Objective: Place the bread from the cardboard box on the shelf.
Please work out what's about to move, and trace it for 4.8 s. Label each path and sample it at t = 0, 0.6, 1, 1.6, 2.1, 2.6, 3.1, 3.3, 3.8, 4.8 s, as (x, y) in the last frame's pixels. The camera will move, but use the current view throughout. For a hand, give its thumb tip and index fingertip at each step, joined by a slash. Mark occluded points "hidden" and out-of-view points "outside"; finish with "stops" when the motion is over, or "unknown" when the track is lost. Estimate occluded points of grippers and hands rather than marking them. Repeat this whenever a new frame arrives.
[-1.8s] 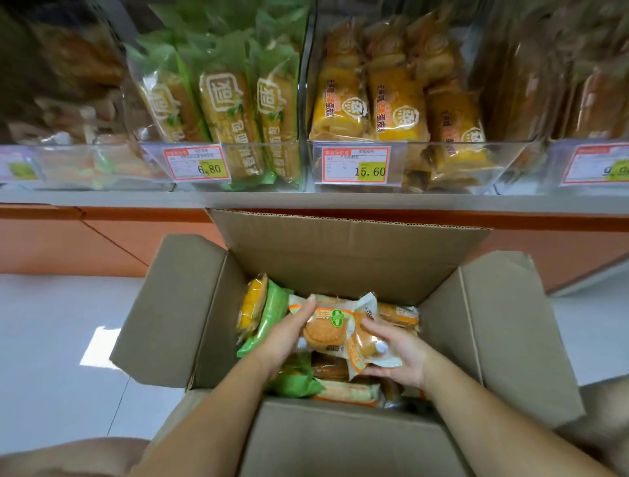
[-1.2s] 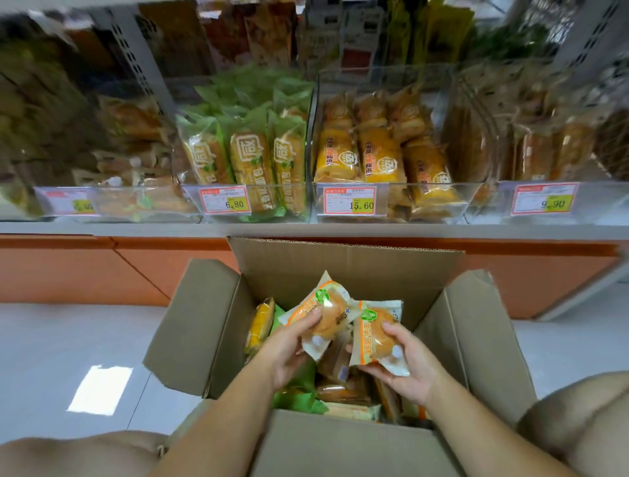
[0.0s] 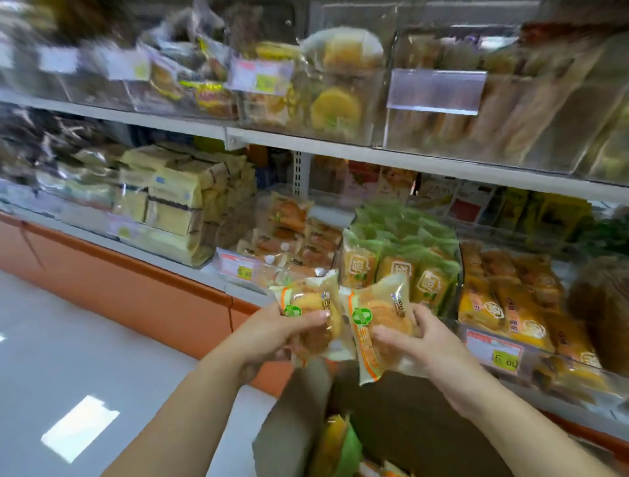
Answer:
round bun in clear wrapper: (313, 317) (234, 217) (226, 221) (259, 209) (330, 212) (330, 219) stops
round bun in clear wrapper: (380, 325) (299, 205) (277, 221) stops
left hand: (330, 319)/(326, 313) (241, 205)/(223, 213) (230, 205)/(218, 214) (264, 193)/(255, 208) (241, 228)/(218, 209) (247, 220)/(222, 200) (399, 385)/(400, 370) outside/(402, 459) outside/(408, 476) outside
right hand: (375, 330)/(382, 306) (293, 205)/(310, 189) (269, 219)/(278, 201) (264, 207)/(266, 194) (333, 210)/(331, 195) (336, 205)/(335, 183) (454, 414)/(437, 401) outside outside outside

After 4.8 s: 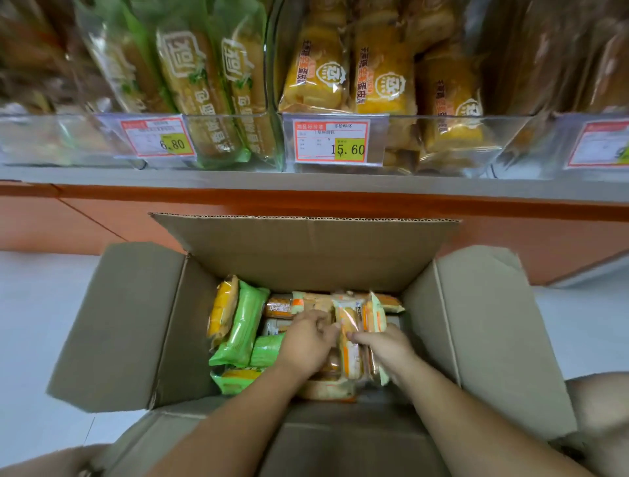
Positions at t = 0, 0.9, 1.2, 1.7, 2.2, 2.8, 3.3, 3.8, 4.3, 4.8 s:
long waffle bread packet: (348, 339) (333, 323) (312, 322) (280, 308) (295, 298) (543, 46) (527, 81) outside outside outside
long waffle bread packet: (374, 332) (371, 333) (364, 370) (343, 317) (398, 293) outside (623, 49) outside outside outside
left hand: (339, 322)/(325, 313) (349, 309)/(357, 312) (339, 312)/(337, 305) (303, 281)/(300, 280) (339, 284)/(319, 260) (622, 58)/outside (608, 68)/(570, 26) outside (609, 27)/outside (611, 40)/(597, 9)
right hand: (342, 334)/(355, 331) (367, 319)/(358, 307) (350, 356)/(352, 322) (410, 302)/(377, 309) (422, 272)/(421, 255) outside (555, 103)/(567, 94) outside outside (617, 81)/outside

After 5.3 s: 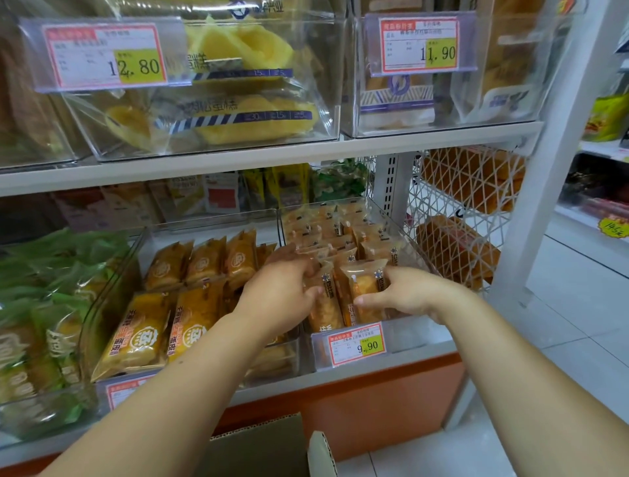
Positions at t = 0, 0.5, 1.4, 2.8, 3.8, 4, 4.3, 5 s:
long waffle bread packet: (366, 290) (353, 295) hidden hidden hidden hidden (362, 294) (362, 294)
long waffle bread packet: (324, 303) (324, 304) hidden hidden hidden hidden hidden (303, 316)
long waffle bread packet: hidden hidden outside outside outside outside outside (336, 367)
left hand: (323, 279)/(315, 265) (324, 278)/(316, 253) outside outside outside outside outside (246, 424)/(259, 386)
right hand: (349, 301)/(358, 286) (336, 303)/(348, 295) outside outside outside outside outside (348, 353)/(352, 324)

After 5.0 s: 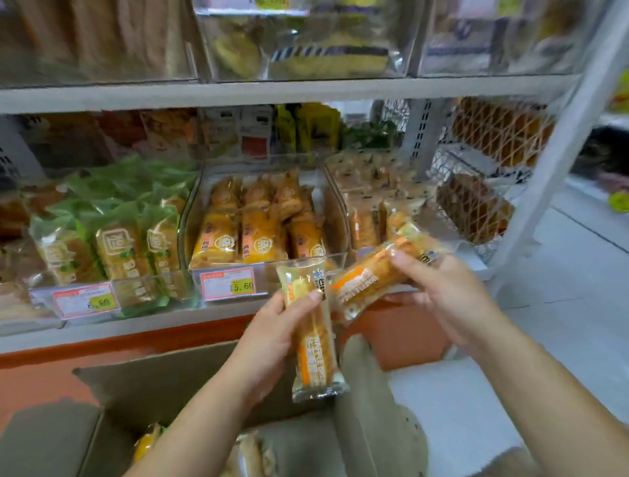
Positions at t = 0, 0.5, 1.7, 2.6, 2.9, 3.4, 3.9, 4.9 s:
long waffle bread packet: (312, 332) (369, 234) (367, 219) (366, 221) (362, 227) stops
long waffle bread packet: (378, 273) (433, 219) stops
left hand: (328, 288)/(325, 276) (380, 209)/(383, 195) (360, 165)/(353, 180) (361, 194)/(355, 173) (365, 202)/(358, 186) (364, 203)/(360, 190) (338, 236)/(339, 203) outside/(227, 474)
right hand: (403, 247)/(399, 235) (424, 215)/(439, 182) (364, 231)/(371, 226) (359, 227)/(365, 205) (361, 239)/(368, 223) (387, 213)/(391, 181) (390, 190)/(401, 155) outside

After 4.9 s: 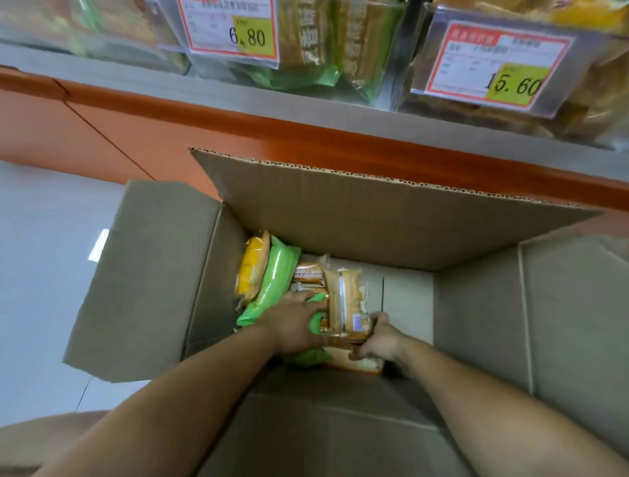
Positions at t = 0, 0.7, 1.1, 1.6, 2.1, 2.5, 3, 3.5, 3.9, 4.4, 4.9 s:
long waffle bread packet: (344, 339) (375, 332) (421, 298) (385, 276) (364, 268) (393, 268) outside outside outside outside hidden
long waffle bread packet: (352, 361) (395, 364) (456, 349) (476, 314) (455, 298) (516, 280) outside outside outside outside outside
left hand: (330, 339)/(328, 298) (341, 353)/(349, 290) (395, 323)/(405, 306) (429, 306)/(426, 290) (414, 299)/(396, 269) (445, 309)/(428, 265) outside outside outside outside unknown
right hand: (357, 363)/(371, 321) (397, 364)/(385, 319) (481, 356)/(466, 253) (471, 342)/(482, 273) (462, 353)/(470, 282) (564, 293)/(557, 257) outside outside outside outside unknown

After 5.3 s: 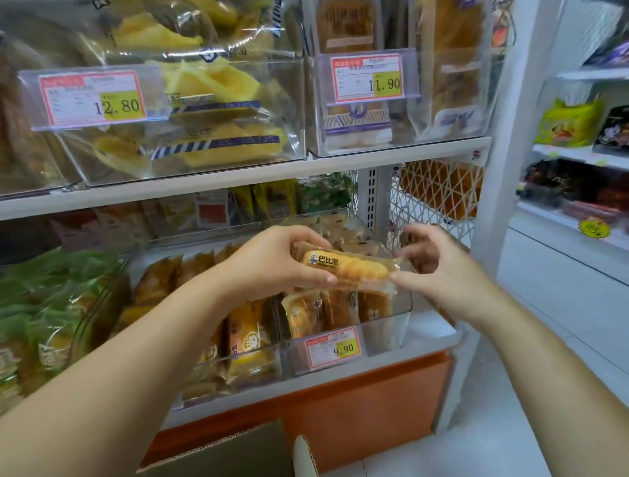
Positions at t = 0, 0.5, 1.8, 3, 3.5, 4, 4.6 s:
left hand: (345, 279)/(344, 247) (358, 274)/(357, 246) outside outside outside outside outside
right hand: (388, 276)/(391, 228) (375, 270)/(376, 220) outside outside outside outside outside

